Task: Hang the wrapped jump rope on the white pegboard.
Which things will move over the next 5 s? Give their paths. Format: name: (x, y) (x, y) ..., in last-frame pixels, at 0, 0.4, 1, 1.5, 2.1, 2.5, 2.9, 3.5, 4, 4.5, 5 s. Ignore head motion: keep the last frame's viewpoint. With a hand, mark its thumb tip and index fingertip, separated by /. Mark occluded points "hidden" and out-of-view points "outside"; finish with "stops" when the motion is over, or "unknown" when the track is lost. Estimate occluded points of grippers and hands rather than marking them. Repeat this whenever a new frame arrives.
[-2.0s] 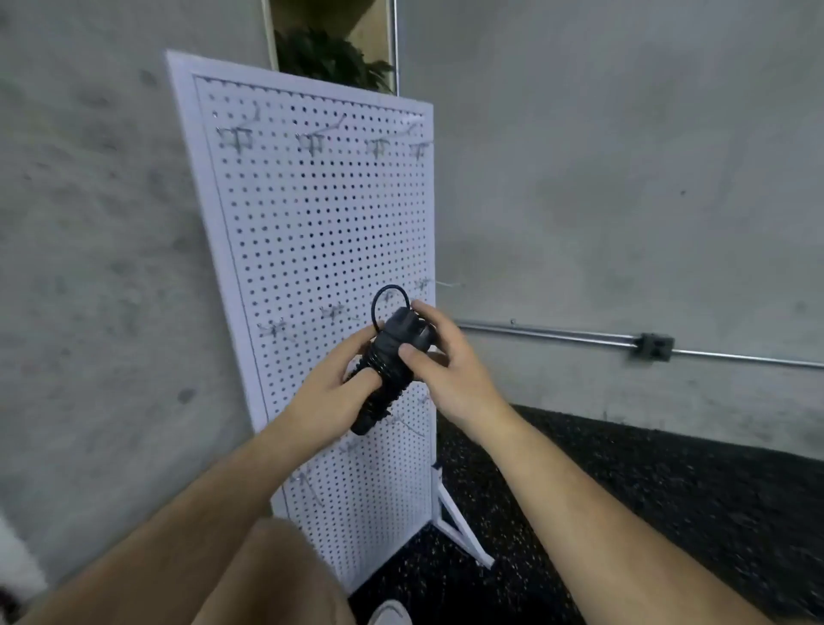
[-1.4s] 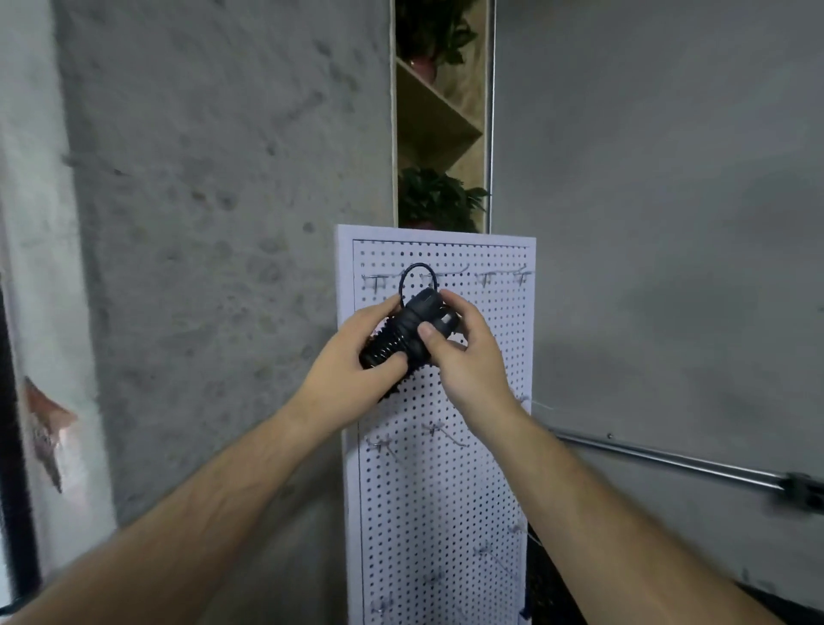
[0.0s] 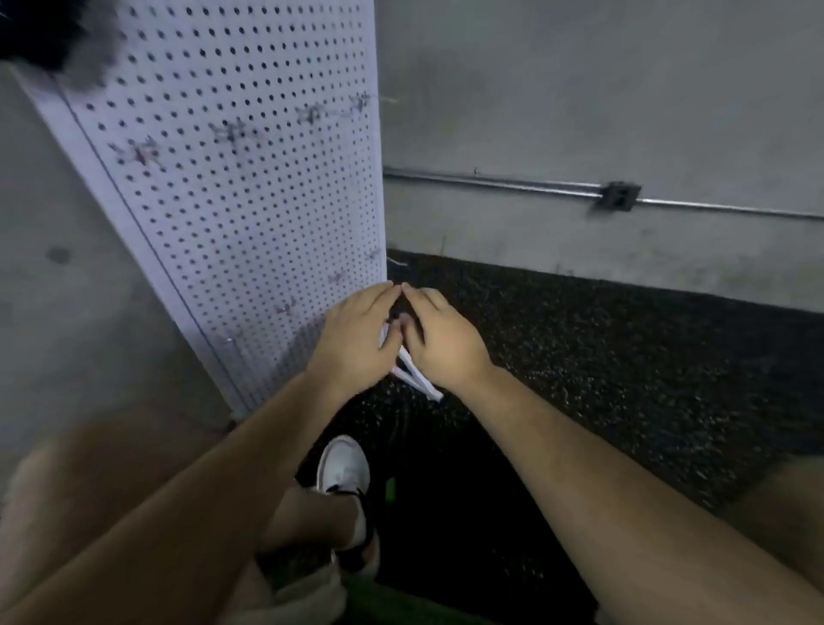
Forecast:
black wrapped jump rope: hidden hidden (413, 480) (427, 373) (326, 61) outside outside outside stops
blue jump rope with green handles: (390, 496) (390, 496) (390, 496) (390, 496) (390, 496) (390, 496) (390, 496) (390, 496) (390, 496) (411, 501) (406, 500)
left hand: (403, 329)/(399, 297) (444, 475)/(436, 446) (424, 493)/(413, 475) (421, 395)/(414, 369) (326, 96)/outside outside outside (262, 36)/outside (436, 339)/(431, 312) (420, 495)/(397, 479) (402, 495)/(394, 487)
right hand: (408, 328)/(409, 298) (454, 464)/(453, 442) (427, 486)/(424, 464) (425, 371)/(445, 349) (316, 53)/outside outside outside (280, 33)/outside (439, 347)/(436, 324) (421, 495)/(422, 473) (427, 486)/(420, 467)

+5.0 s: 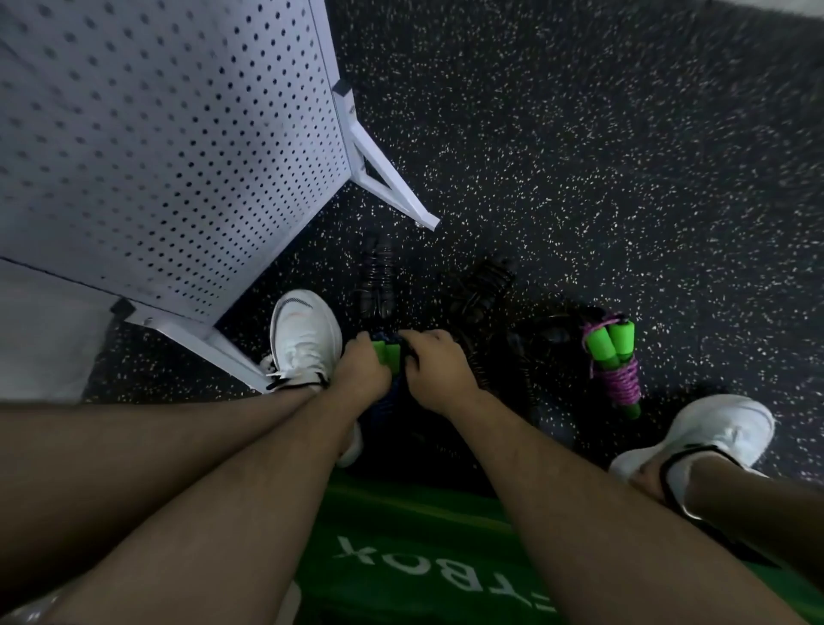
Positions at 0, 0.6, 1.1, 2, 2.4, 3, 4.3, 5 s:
blue jump rope with green handles: (386, 374) (408, 217) hidden hidden hidden hidden hidden hidden
left hand: (382, 360)/(371, 347) (370, 91)/(307, 17) unknown
right hand: (414, 354)/(405, 326) (399, 138)/(405, 87) unknown

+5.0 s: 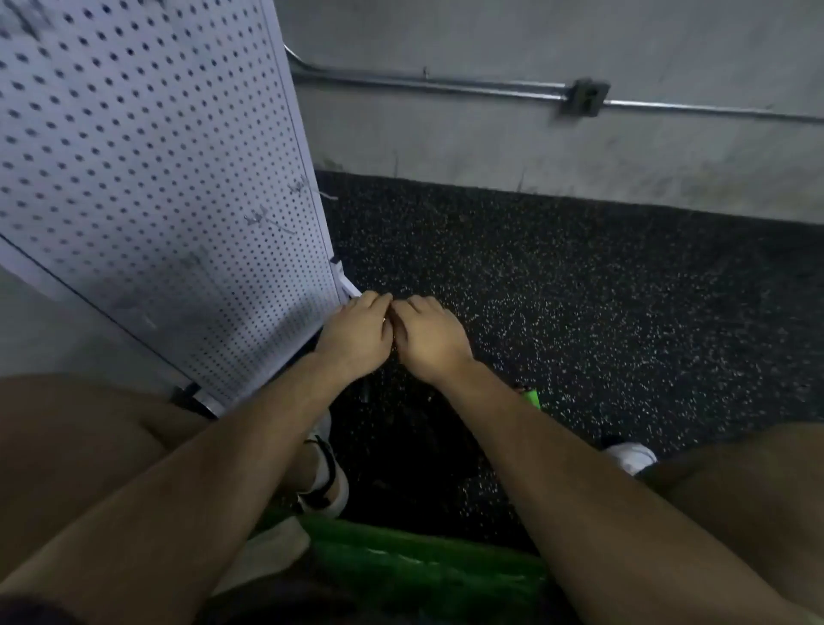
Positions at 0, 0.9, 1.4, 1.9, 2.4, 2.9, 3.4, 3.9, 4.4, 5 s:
pink jump rope with green handles: (530, 399) (521, 411) (529, 409) (482, 328) (387, 199) outside outside outside outside (347, 303)
left hand: (390, 327)/(387, 305) (498, 416)/(498, 392) (496, 399)/(489, 383) (461, 306)/(468, 311) (363, 141)/(370, 158) outside outside outside outside (340, 146)/(346, 145)
right hand: (396, 329)/(397, 319) (514, 421)/(546, 398) (526, 389)/(539, 389) (487, 315)/(494, 305) (399, 170)/(399, 139) outside outside outside outside (376, 158)/(376, 178)

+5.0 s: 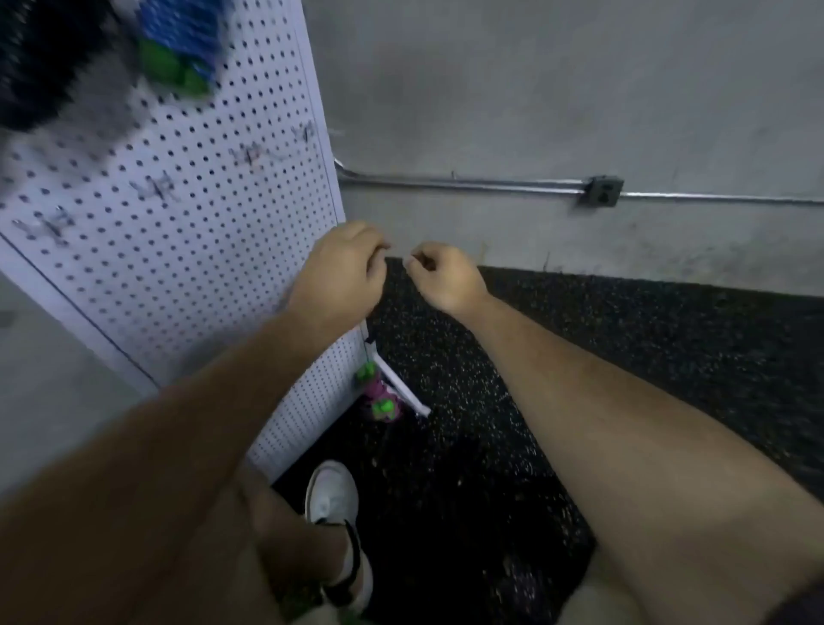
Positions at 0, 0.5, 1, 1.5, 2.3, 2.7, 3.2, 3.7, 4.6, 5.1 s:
pink jump rope with green handles: (377, 392) (377, 392) (380, 395) (392, 379) (422, 234) (427, 224) (447, 267) (426, 246) (473, 220) (452, 203)
left hand: (379, 267)/(384, 264) (398, 411)/(397, 415) (400, 396)/(369, 396) (406, 370)/(396, 370) (452, 237)/(431, 225) (438, 207)/(447, 209) (457, 219)/(466, 233) (429, 205)/(424, 208) (473, 224)/(454, 218) (457, 241)/(449, 196)
right hand: (409, 270)/(409, 286) (411, 400)/(411, 410) (420, 418)/(417, 418) (447, 394)/(437, 388) (478, 268)/(472, 274) (451, 268)/(440, 290) (509, 251)/(506, 265) (475, 265)/(473, 273) (475, 261)/(498, 220) (473, 263)/(459, 245)

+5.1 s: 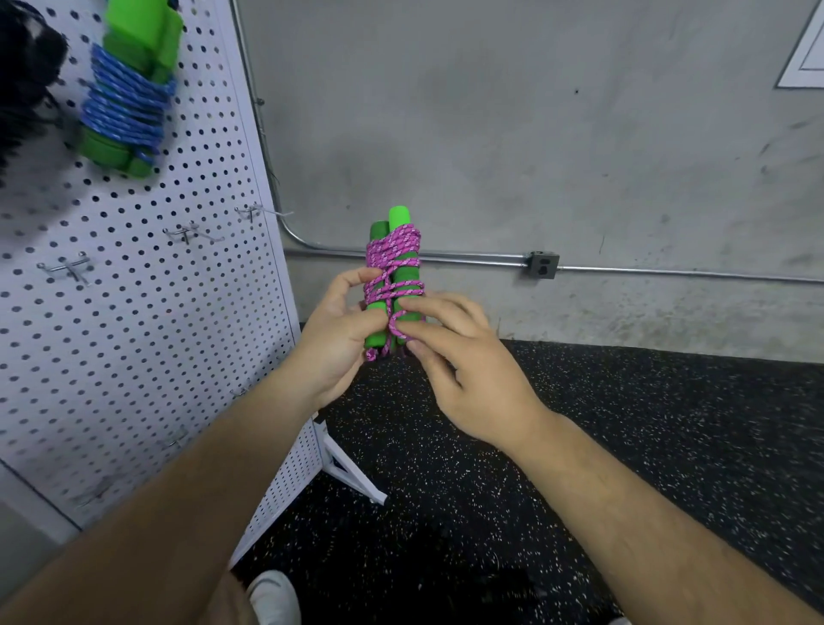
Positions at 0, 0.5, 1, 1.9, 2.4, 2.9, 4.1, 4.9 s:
pink jump rope with green handles: (393, 281) (401, 286) (431, 301) (426, 305) (432, 295) (441, 327) (332, 87) (281, 40)
left hand: (398, 319)/(389, 275) (398, 337)/(394, 285) (405, 319)/(422, 297) (421, 309)/(421, 330) (432, 313)/(437, 295) (406, 320)/(421, 325) outside/(312, 7) outside
right hand: (413, 342)/(399, 324) (423, 333)/(418, 318) (425, 340)/(425, 326) (437, 329)/(440, 332) (451, 327)/(450, 328) (422, 327)/(420, 297) (310, 6)/(291, 13) outside

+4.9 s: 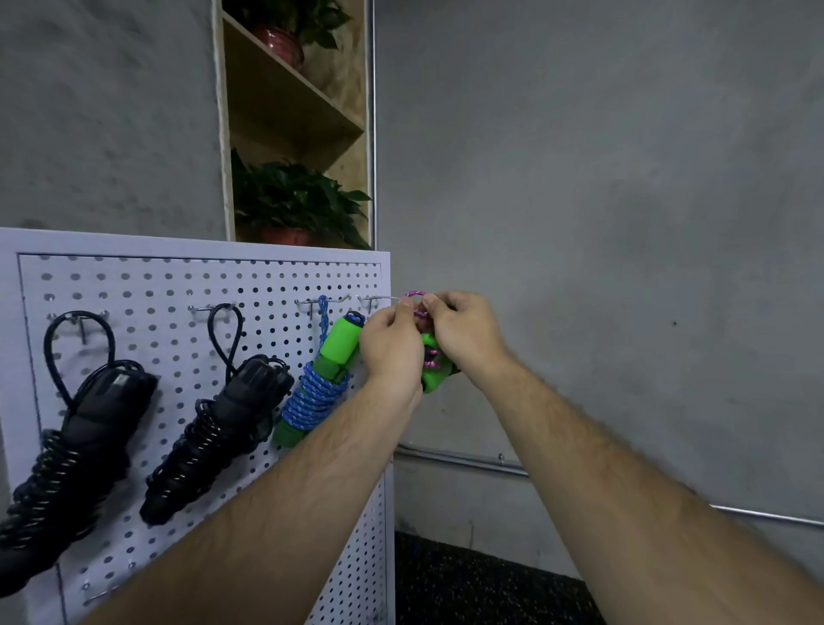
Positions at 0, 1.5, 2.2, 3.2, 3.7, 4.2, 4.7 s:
pink jump rope with green handles: (431, 345) (416, 369) (402, 395) stops
left hand: (408, 304)/(425, 315) (412, 384)/(400, 356) outside outside outside outside outside
right hand: (427, 295)/(420, 317) (430, 404)/(421, 383) outside outside outside outside outside

